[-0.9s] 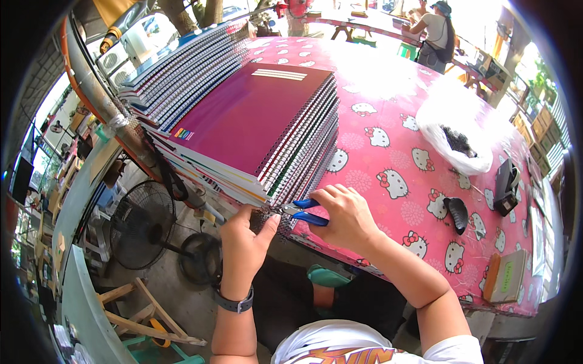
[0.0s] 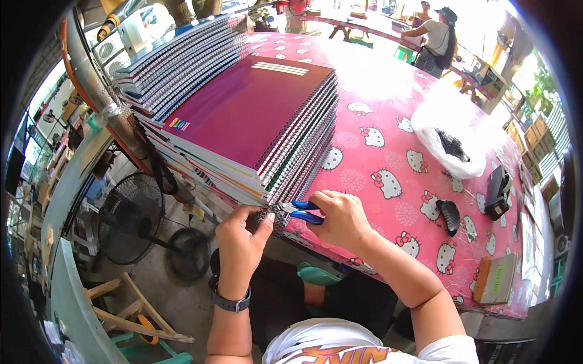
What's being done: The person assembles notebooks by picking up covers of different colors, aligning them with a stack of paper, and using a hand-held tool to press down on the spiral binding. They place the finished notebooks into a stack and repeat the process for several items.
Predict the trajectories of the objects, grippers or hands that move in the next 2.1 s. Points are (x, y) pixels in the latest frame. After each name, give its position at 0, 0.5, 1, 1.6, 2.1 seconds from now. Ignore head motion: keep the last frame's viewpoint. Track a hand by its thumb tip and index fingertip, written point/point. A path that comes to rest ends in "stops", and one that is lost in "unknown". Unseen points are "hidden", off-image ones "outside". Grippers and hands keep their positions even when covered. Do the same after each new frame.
blue-handled wire cutters: (298, 210) (307, 211) (310, 211) (308, 212) (303, 215)
bunch of black spiral coil clippings: (257, 218) (263, 225) (254, 226) (261, 225) (266, 227)
left hand: (269, 215)/(262, 211) (278, 220)/(266, 213) (271, 222)/(261, 216) (274, 222)/(265, 217) (277, 225)/(271, 217)

